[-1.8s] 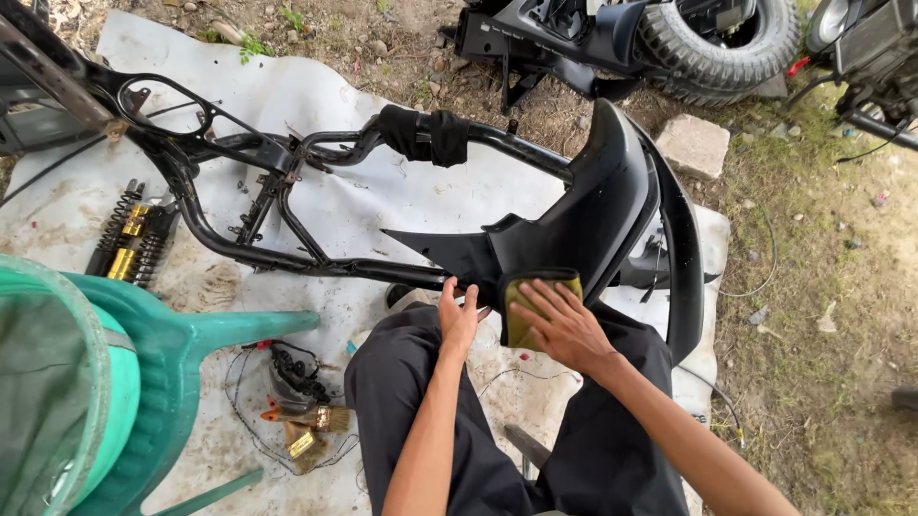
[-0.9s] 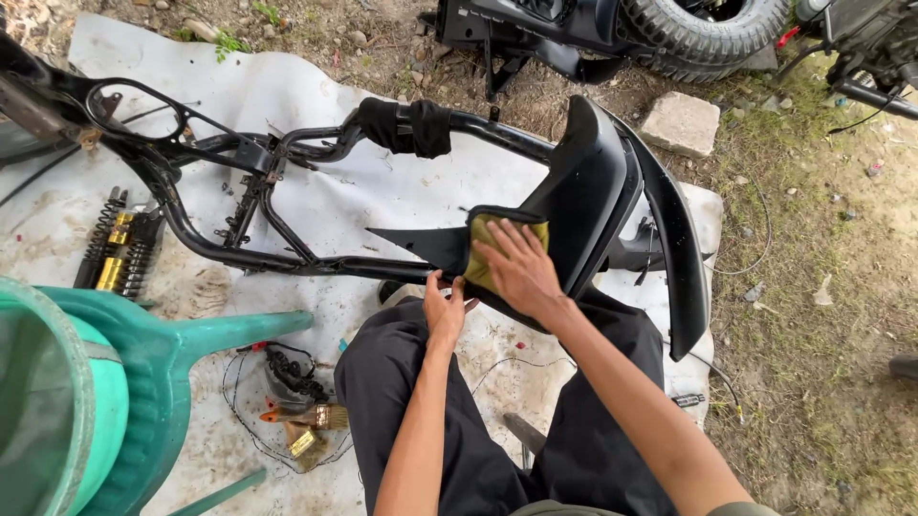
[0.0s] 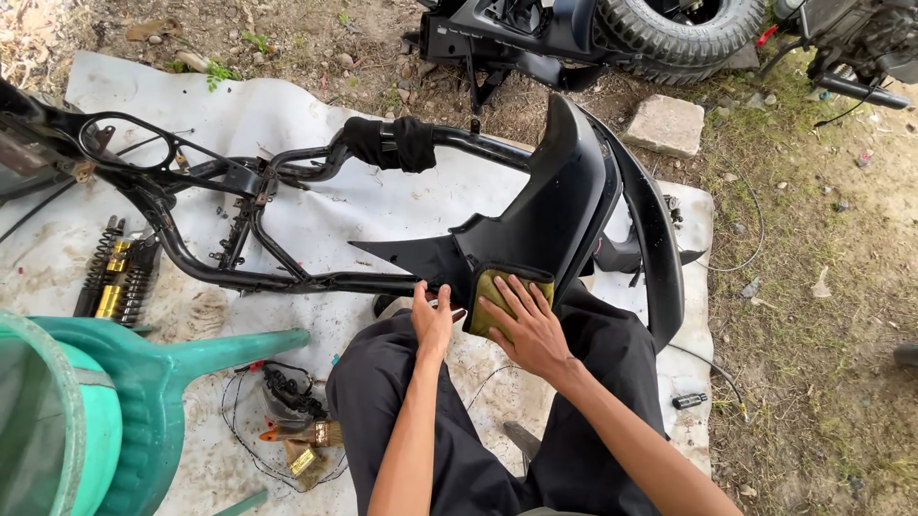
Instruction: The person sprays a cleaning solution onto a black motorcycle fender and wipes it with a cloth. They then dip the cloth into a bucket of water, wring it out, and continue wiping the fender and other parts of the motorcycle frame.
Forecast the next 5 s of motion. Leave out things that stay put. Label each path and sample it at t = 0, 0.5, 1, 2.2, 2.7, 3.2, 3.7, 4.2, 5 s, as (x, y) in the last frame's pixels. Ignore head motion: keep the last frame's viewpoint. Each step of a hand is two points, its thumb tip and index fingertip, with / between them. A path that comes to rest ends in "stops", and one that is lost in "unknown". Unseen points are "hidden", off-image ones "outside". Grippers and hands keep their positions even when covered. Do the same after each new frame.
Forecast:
olive-yellow cleaning cloth: (509, 302) (558, 213) (568, 189) (577, 191) (573, 157) (529, 230) (510, 230) (429, 243) (482, 255)
black plastic motorcycle fender: (541, 238) (534, 255) (541, 265) (546, 262) (550, 257) (546, 251) (537, 242) (534, 226) (542, 225)
left hand: (447, 286)/(429, 279) (448, 289)/(436, 283) (449, 288)/(437, 284) (450, 286)/(442, 284) (453, 289)/(442, 288) (448, 282)/(423, 277) (464, 289)/(423, 278) stops
right hand: (490, 331)/(483, 297) (545, 225)/(541, 194) (551, 198)/(547, 168) (567, 195)/(559, 168) (552, 161)/(561, 143) (504, 251)/(500, 219) (487, 248)/(482, 219) (417, 256)/(400, 242) (482, 275)/(461, 257)

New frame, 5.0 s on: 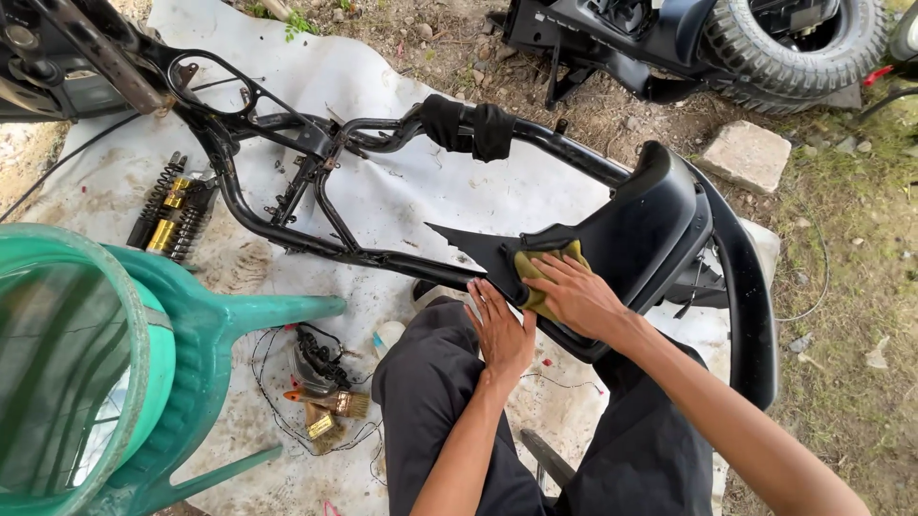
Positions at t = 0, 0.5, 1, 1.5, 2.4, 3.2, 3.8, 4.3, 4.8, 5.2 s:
olive-yellow cleaning cloth: (551, 278) (512, 264) (447, 249) (508, 257) (518, 250) (587, 297) (618, 263) (661, 189) (626, 243) (602, 280)
black plastic motorcycle fender: (620, 258) (619, 256) (621, 257) (619, 264) (611, 263) (608, 267) (599, 269) stops
left hand: (527, 308)/(484, 282) (541, 312)/(488, 284) (546, 314)/(488, 280) (540, 306)/(482, 283) (537, 305)/(480, 280) (523, 305)/(482, 279) (569, 328)/(541, 287) stops
right hand: (547, 300)/(527, 277) (506, 274)/(484, 262) (441, 248)/(429, 237) (507, 264)/(492, 242) (513, 252)/(499, 227) (568, 316)/(567, 286) (599, 287)/(599, 255) (661, 187)/(658, 166) (597, 262)/(601, 237) (578, 303)/(596, 260)

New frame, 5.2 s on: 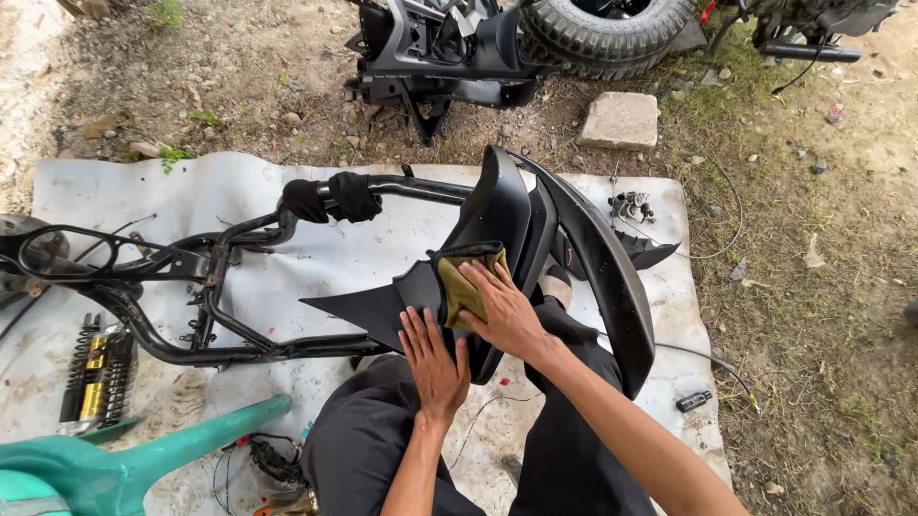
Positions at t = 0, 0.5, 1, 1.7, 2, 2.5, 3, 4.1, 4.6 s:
olive-yellow cleaning cloth: (472, 287) (481, 291) (489, 313) (494, 320) (500, 301) (493, 296) (496, 291) (523, 207) (497, 297)
left hand: (460, 339)/(424, 310) (476, 321)/(467, 294) (481, 335)/(464, 305) (473, 298)/(467, 284) (475, 304)/(456, 280) (496, 339)/(474, 300) (474, 354)/(434, 322) (476, 356)/(441, 320) (476, 358)/(443, 320)
right hand: (459, 316)/(459, 271) (489, 337)/(490, 276) (500, 330)/(496, 292) (498, 306)/(512, 297) (506, 293)/(522, 259) (499, 318)/(492, 281) (478, 327)/(461, 300) (499, 215)/(495, 191) (477, 332)/(466, 302)

